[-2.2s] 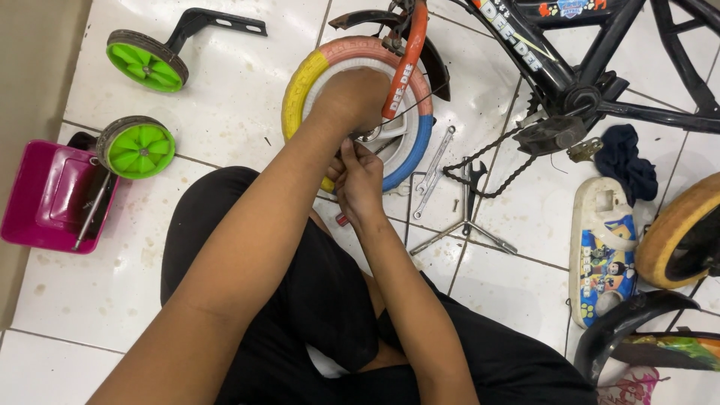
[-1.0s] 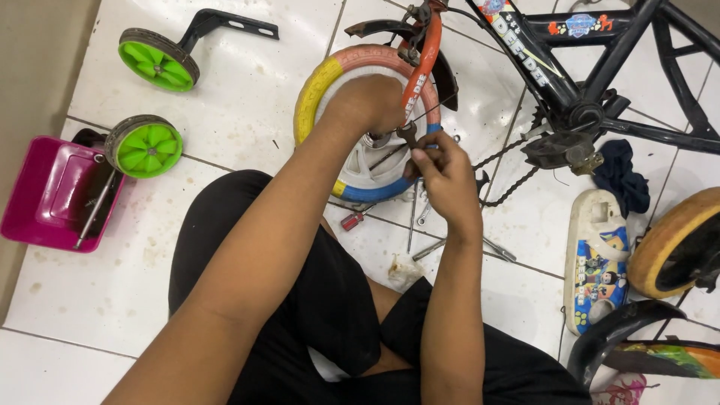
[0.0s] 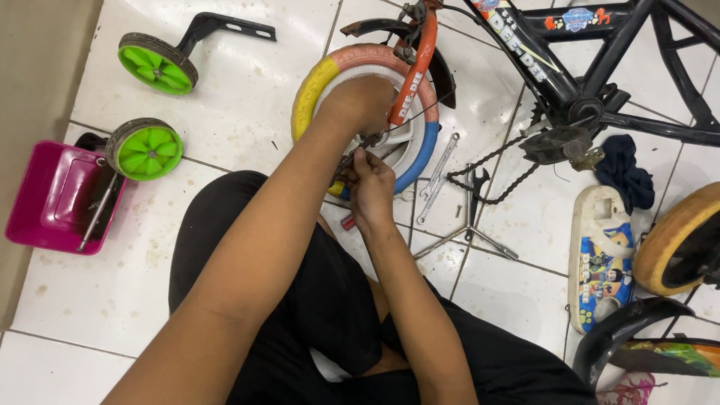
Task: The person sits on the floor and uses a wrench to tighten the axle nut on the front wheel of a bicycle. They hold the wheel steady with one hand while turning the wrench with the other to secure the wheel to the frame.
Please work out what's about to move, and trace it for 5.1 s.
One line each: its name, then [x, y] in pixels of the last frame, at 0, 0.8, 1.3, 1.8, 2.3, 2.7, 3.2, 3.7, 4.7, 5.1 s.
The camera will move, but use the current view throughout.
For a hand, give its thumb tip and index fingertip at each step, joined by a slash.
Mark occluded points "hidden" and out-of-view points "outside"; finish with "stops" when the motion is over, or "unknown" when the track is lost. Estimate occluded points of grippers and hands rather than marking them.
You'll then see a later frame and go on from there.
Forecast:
dark open-end wrench: [352, 161] [393, 159] [420, 149] [363, 164] [353, 159] [349, 157] [386, 167] [408, 155] [351, 161] [352, 160]
left hand: [374, 125]/[377, 126] [374, 119]/[377, 118] [376, 118]/[378, 120] [385, 115]/[380, 121] [373, 118]/[375, 120] [376, 119]/[378, 122] [380, 117]/[380, 121] [386, 112]/[380, 122] stops
right hand: [356, 149]/[349, 154] [384, 152]/[381, 156] [418, 140]/[419, 153] [361, 149]/[349, 156] [355, 146]/[349, 146] [351, 146]/[344, 143] [374, 153]/[373, 160] [403, 151]/[403, 156] [359, 142]/[347, 151] [358, 143]/[347, 157]

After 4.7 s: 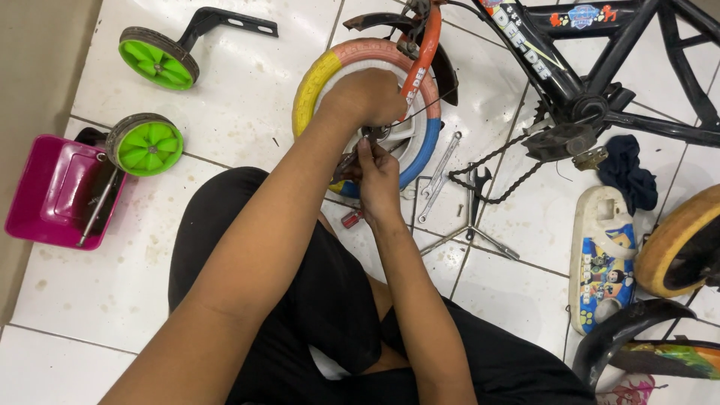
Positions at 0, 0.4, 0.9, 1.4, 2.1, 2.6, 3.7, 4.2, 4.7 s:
dark open-end wrench: [354, 158] [355, 157] [406, 154] [380, 158] [356, 160] [375, 163] [360, 163] [358, 160] [388, 159]
right hand: [363, 139]/[351, 147] [362, 140]/[351, 153] [392, 143]/[391, 148] [380, 141]/[367, 144] [360, 142]/[350, 143] [375, 148]/[366, 153] [368, 140]/[358, 151] [370, 138]/[359, 145] [378, 143]/[376, 146]

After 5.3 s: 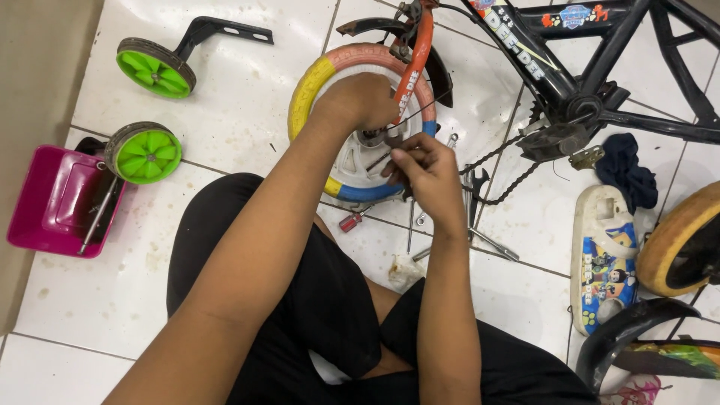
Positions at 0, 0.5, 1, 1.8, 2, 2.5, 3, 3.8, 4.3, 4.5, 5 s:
dark open-end wrench: [405, 165] [352, 167] [352, 169] [356, 169] [355, 168] [353, 168] [384, 163] [368, 164] [349, 163] stops
right hand: [394, 152]/[395, 156] [362, 142]/[362, 148] [362, 143]/[360, 146] [364, 144]/[364, 150] [363, 141]/[363, 154] [363, 141]/[360, 148] [372, 144]/[372, 149] [359, 147]/[356, 147] [356, 143]/[349, 149] [349, 144]/[343, 148] [357, 142]/[349, 147]

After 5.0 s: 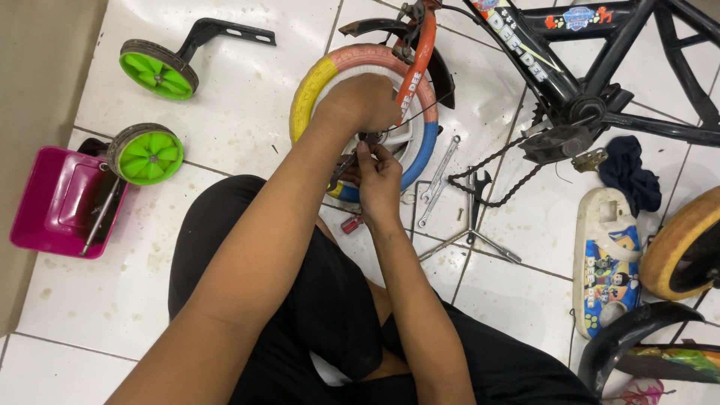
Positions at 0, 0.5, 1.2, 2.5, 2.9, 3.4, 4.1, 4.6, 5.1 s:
dark open-end wrench: [350, 161] [397, 158] [368, 167] [352, 147] [383, 163] [409, 156] [355, 162] [348, 155] [388, 164]
right hand: [361, 142]/[353, 148] [384, 146]/[385, 155] [372, 144]/[360, 154] [364, 133]/[345, 136] [374, 144]/[371, 163] [404, 150]/[398, 153] [362, 147]/[354, 145] [356, 143]/[352, 139] [380, 152]/[378, 161]

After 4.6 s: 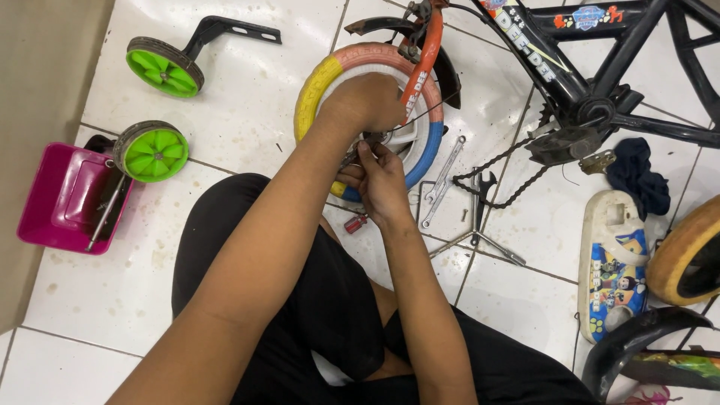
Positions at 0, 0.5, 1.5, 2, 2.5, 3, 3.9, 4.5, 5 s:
dark open-end wrench: [352, 155] [392, 164] [368, 167] [354, 163] [351, 153] [382, 166] [361, 165] [352, 157] [392, 164]
right hand: [360, 143]/[356, 139] [384, 153]/[382, 161] [366, 157]/[362, 160] [362, 147]/[359, 148] [357, 145]/[352, 145] [379, 158]/[380, 158] [368, 150]/[363, 151] [362, 143]/[358, 144] [384, 152]/[382, 160]

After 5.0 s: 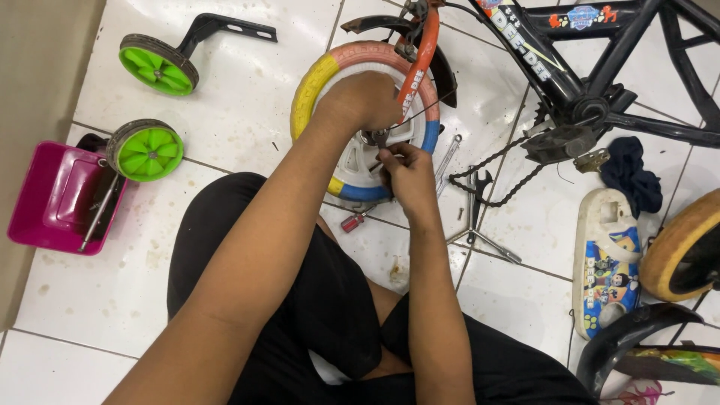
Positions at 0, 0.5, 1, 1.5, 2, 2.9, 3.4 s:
dark open-end wrench: [389, 163] [422, 151] [354, 162] [351, 158] [350, 154] [362, 165] [447, 142]
right hand: [381, 150]/[379, 158] [417, 137]/[415, 147] [365, 144]/[354, 142] [365, 139]/[359, 139] [361, 139]/[356, 142] [366, 147]/[360, 151] [403, 141]/[419, 140]

